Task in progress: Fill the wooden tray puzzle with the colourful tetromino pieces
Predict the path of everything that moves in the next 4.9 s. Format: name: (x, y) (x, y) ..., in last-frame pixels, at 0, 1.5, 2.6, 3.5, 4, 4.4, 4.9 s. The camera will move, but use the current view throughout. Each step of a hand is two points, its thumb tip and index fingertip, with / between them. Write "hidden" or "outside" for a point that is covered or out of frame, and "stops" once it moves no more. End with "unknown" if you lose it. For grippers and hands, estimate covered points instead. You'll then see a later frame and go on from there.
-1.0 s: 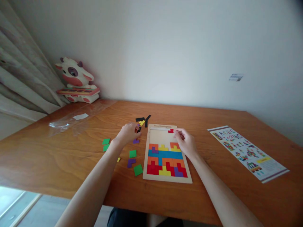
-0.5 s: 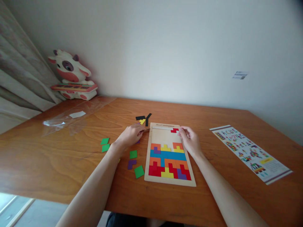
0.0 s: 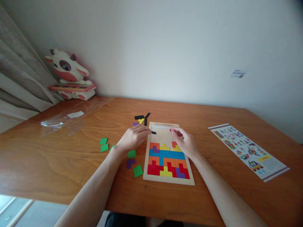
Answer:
black bar piece: (152, 132) (178, 144) (179, 140) stops
purple L-shaped piece: (136, 141) (136, 141) (136, 141) (133, 136) (134, 138) (160, 140) (172, 140)
left hand: (148, 134)/(152, 135) (162, 147)/(164, 148) (162, 149)/(165, 149) (139, 139)/(134, 137) (138, 144)/(134, 140) (161, 143)/(159, 138) (161, 143)/(162, 142)
right hand: (172, 133)/(170, 130) (176, 142)/(174, 140) (170, 138)/(175, 137) (176, 129)/(177, 135) (176, 129)/(176, 133) (169, 138)/(168, 138) (173, 141)/(173, 142)

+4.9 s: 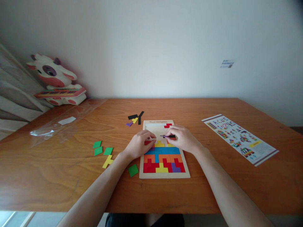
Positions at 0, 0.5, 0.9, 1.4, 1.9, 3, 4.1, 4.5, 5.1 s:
black bar piece: (139, 121) (139, 121) (139, 121) (139, 121) (139, 121) (138, 123) (139, 127) (158, 138) (158, 132)
purple L-shaped piece: (164, 136) (163, 142) (166, 141) (165, 143) stops
left hand: (155, 140)/(155, 139) (156, 142)/(158, 142) (156, 142)/(158, 142) (156, 144)/(158, 142) (153, 138)/(155, 137) (136, 130)/(136, 128) (136, 130)/(139, 126) (152, 139)/(157, 139) (149, 135)/(152, 130)
right hand: (166, 137)/(166, 138) (165, 141)/(161, 140) (162, 143)/(160, 143) (163, 141)/(160, 142) (166, 133)/(161, 132) (165, 132)/(163, 131) (168, 129)/(165, 130) (166, 131)/(164, 131) (162, 134)/(159, 134)

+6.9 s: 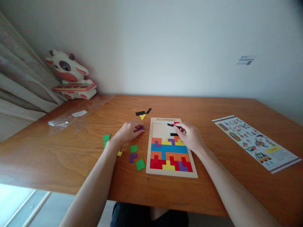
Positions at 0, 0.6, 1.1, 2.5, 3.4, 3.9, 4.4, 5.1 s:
purple L-shaped piece: (141, 127) (142, 126) (151, 127) (162, 137) stops
yellow T-shaped piece: (120, 153) (120, 153) (120, 153) (120, 153) (120, 153) (120, 153) (116, 154) (119, 160)
left hand: (143, 130)/(144, 128) (144, 127)/(144, 127) (150, 128)/(151, 125) (164, 137)/(166, 137) (142, 114)/(144, 113) (135, 131)/(135, 130) (111, 154)/(121, 152) (118, 163)/(116, 159)

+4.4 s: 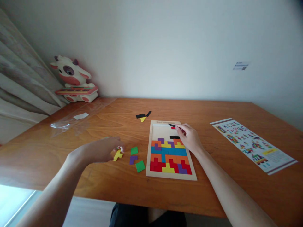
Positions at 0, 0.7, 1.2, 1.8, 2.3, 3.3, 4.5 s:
black bar piece: (173, 125) (173, 125) (174, 125) (174, 125) (174, 126) (168, 129) (171, 127)
yellow T-shaped piece: (118, 155) (120, 161) (121, 164) (162, 134) (170, 138) stops
left hand: (112, 155)/(122, 154) (119, 165)/(117, 160) (118, 169)/(118, 162) (161, 136)/(163, 131) (169, 136)/(170, 136) (137, 111)/(138, 112) (136, 154)/(135, 149)
right hand: (177, 127)/(174, 125) (177, 128)/(174, 127) (177, 127)/(174, 126) (178, 127)/(174, 126) (177, 127)/(174, 126) (173, 131)/(168, 128) (175, 129)/(172, 125)

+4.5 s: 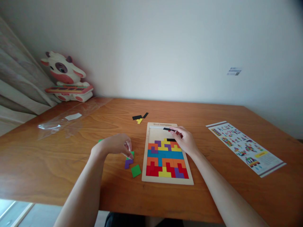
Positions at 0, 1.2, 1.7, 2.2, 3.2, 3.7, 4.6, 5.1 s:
black bar piece: (168, 129) (157, 139) stops
purple L-shaped piece: (128, 163) (128, 163) (128, 163) (128, 163) (131, 167) (140, 156) (150, 140) (151, 142)
left hand: (132, 158)/(130, 153) (139, 152)/(136, 149) (141, 134)/(143, 134) (124, 123)/(123, 125) (131, 167)/(137, 169) (139, 157)/(142, 155) (150, 136)/(153, 136) (153, 139)/(155, 139)
right hand: (172, 131)/(169, 128) (158, 143)/(156, 137) (159, 143)/(158, 140) (166, 135)/(165, 133) (178, 126)/(176, 126) (178, 126)/(176, 126) (162, 141)/(156, 138) (164, 138)/(161, 136)

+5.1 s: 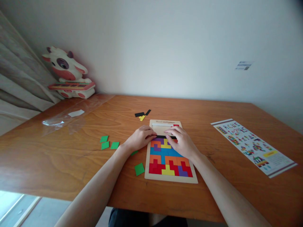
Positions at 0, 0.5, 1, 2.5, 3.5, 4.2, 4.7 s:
wooden puzzle tray: (169, 149) (169, 154) (169, 157) stops
black bar piece: (161, 137) (161, 141) stops
yellow T-shaped piece: (142, 118) (142, 118) (142, 118) (142, 118) (145, 123) stops
left hand: (156, 136)/(157, 136) (158, 139)/(157, 141) (145, 127)/(147, 123) (139, 116)/(140, 116) (144, 125)/(146, 119) (140, 119)/(140, 115) (140, 120)/(141, 116)
right hand: (167, 135)/(164, 134) (167, 135)/(169, 141) (178, 127)/(174, 126) (178, 127)/(176, 122) (178, 127)/(175, 122) (178, 127)/(175, 123) (181, 124)/(178, 121)

